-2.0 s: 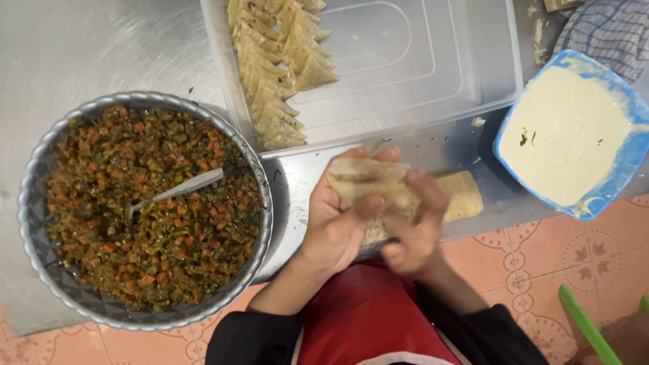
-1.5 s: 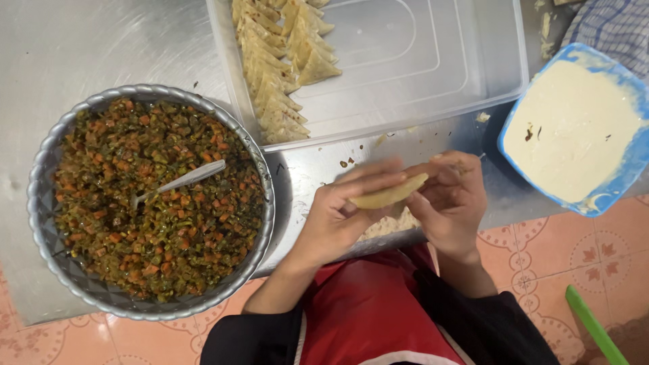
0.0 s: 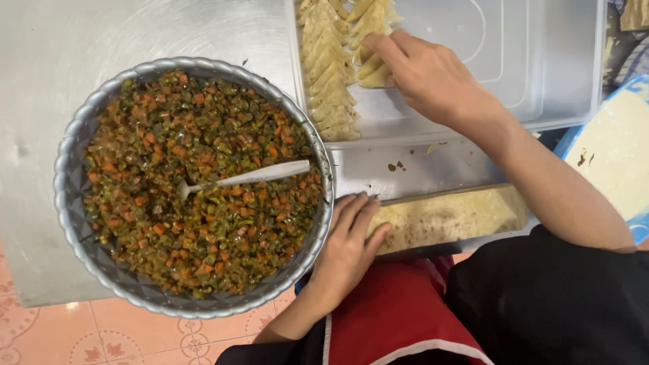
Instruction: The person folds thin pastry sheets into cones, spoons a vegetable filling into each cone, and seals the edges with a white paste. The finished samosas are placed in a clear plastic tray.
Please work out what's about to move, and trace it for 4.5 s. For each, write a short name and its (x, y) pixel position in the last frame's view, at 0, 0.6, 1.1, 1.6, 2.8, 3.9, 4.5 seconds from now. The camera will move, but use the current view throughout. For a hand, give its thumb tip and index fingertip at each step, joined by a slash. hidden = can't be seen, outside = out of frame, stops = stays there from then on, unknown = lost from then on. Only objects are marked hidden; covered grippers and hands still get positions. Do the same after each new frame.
folded triangular samosa: (377, 74) (392, 83) stops
thin pastry sheet (samosa wrapper): (446, 217) (446, 217) (446, 217) (418, 236) (466, 256) (390, 315) (136, 274)
metal spoon: (240, 179) (240, 179) (240, 179) (240, 179) (240, 179) (240, 179) (207, 167)
left hand: (387, 229)/(375, 204) (390, 230)/(395, 220) (405, 256)/(424, 232) (376, 244)/(371, 223) (449, 247)/(457, 230) (369, 333)/(377, 292) (203, 274)/(184, 258)
right hand: (388, 66)/(359, 36) (450, 202)/(452, 171) (409, 244)/(431, 205) (444, 243)/(460, 233) (491, 256)/(506, 259) (445, 317)/(408, 303) (244, 168)/(206, 171)

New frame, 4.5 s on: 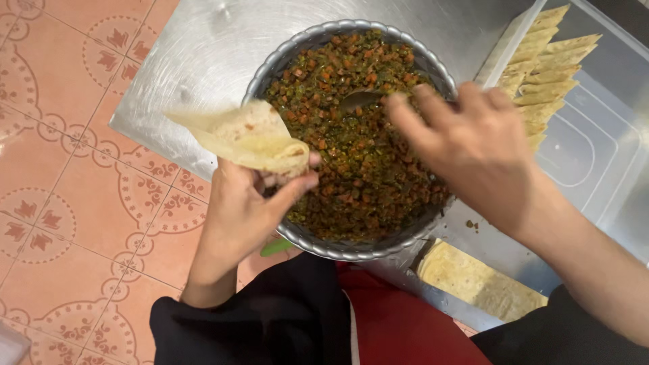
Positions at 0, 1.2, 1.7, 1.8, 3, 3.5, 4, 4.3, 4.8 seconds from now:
thin pastry sheet (samosa wrapper): (251, 140) (308, 153) (355, 127) (354, 127) (382, 126) (397, 131) (381, 133) (431, 161) (507, 277)
metal spoon: (390, 98) (453, 125) (453, 130) (474, 122) (410, 118) stops
left hand: (313, 178)/(308, 154) (335, 182)/(334, 151) (366, 165)/(357, 133) (366, 165)/(359, 133) (371, 162)/(390, 153) (399, 177)/(389, 137) (408, 188)/(411, 160) (459, 214)/(448, 174) (502, 276)/(516, 275)
right hand: (421, 119)/(395, 100) (479, 137)/(501, 127) (516, 175)/(528, 192) (531, 166)/(547, 172) (406, 162)/(398, 122) (417, 153)/(422, 110) (449, 155)/(455, 85) (454, 215)/(521, 151) (534, 280)/(555, 243)

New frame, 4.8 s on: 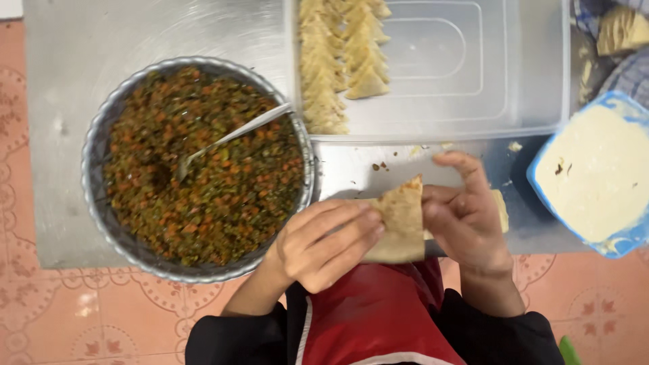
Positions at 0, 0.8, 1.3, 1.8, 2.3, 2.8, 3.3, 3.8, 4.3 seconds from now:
thin pastry sheet (samosa wrapper): (393, 223) (442, 218) (434, 192) (450, 204) (419, 174) (415, 200) (452, 206) (434, 210) (415, 215)
left hand: (374, 230)/(379, 224) (437, 246)/(459, 202) (440, 217)/(435, 170) (447, 232)/(453, 185) (443, 199)/(436, 150) (429, 226)/(426, 168) (427, 238)/(444, 200) (432, 226)/(433, 203) (425, 234)/(437, 229)
right hand: (424, 211)/(437, 159) (459, 240)/(465, 221) (634, 193)/(611, 183) (513, 168)/(446, 192) (395, 249)/(418, 214) (449, 207)/(464, 176) (465, 205)/(496, 168) (454, 225)/(492, 187) (450, 232)/(472, 170)

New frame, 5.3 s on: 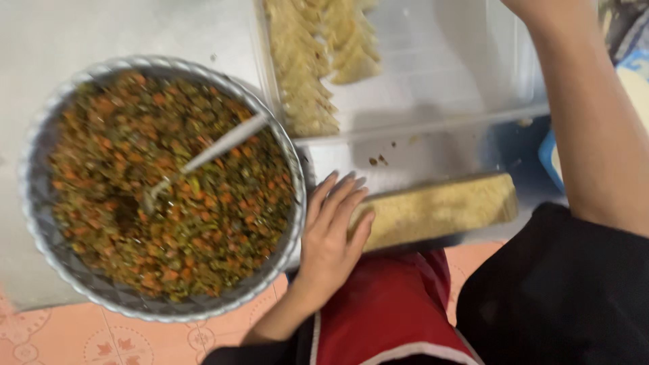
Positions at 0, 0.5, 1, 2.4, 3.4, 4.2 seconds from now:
thin pastry sheet (samosa wrapper): (434, 211) (434, 211) (434, 211) (439, 221) (415, 237) (380, 215)
left hand: (370, 219)/(362, 196) (358, 229)/(348, 204) (368, 235)/(351, 206) (479, 236)/(477, 203) (387, 251)/(383, 232) (376, 244)/(381, 233)

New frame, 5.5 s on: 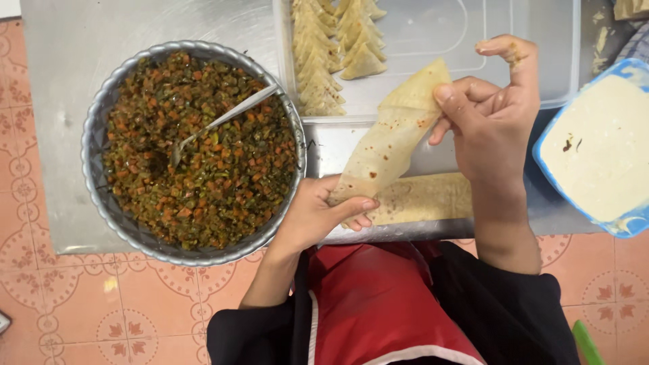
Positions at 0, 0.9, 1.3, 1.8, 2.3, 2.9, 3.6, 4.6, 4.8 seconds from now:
thin pastry sheet (samosa wrapper): (391, 137) (414, 148) (421, 126) (420, 129) (416, 150) (400, 165) (389, 173) (357, 173) (354, 168)
left hand: (372, 200)/(377, 190) (398, 183)/(393, 127) (395, 132)/(417, 94) (388, 139)/(392, 128) (383, 159)/(385, 138) (357, 181)/(378, 161) (395, 228)/(397, 165) (374, 229)/(370, 180) (370, 227)/(369, 182)
right hand: (443, 86)/(481, 56) (431, 142)/(465, 115) (448, 126)/(457, 86) (433, 120)/(458, 71) (429, 167)/(459, 118) (404, 144)/(432, 105) (411, 146)/(425, 79) (380, 126)/(403, 61) (376, 119)/(399, 56)

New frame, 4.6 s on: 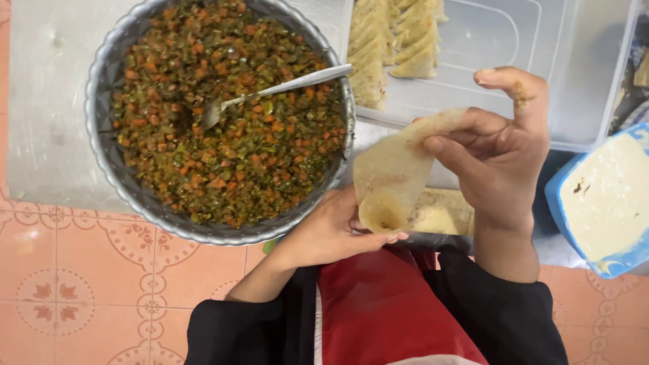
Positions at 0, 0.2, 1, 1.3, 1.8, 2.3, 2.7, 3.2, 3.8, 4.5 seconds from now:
thin pastry sheet (samosa wrapper): (393, 177) (392, 172) (203, 178) (113, 147) (132, 131) (160, 120) (192, 108) (166, 108) (220, 131) (98, 154)
metal spoon: (274, 90) (274, 90) (274, 90) (243, 82) (249, 85) (300, 77) (267, 77) (255, 107) (294, 84) (246, 68)
left hand: (395, 238)/(398, 186) (393, 235)/(397, 189) (262, 211)/(246, 176) (180, 165)/(126, 133) (189, 144)/(140, 116) (211, 141)/(157, 105) (233, 146)/(179, 93) (227, 138)/(172, 95) (250, 158)/(223, 125) (156, 149)/(101, 131)
right hand: (433, 136)/(487, 79) (431, 128)/(483, 73) (328, 93)/(314, 40) (299, 73)/(222, 47) (260, 77)/(224, 60) (323, 80)/(327, 52) (311, 91)/(322, 86) (311, 109)/(314, 129) (283, 163)/(266, 113) (295, 56)/(267, 53)

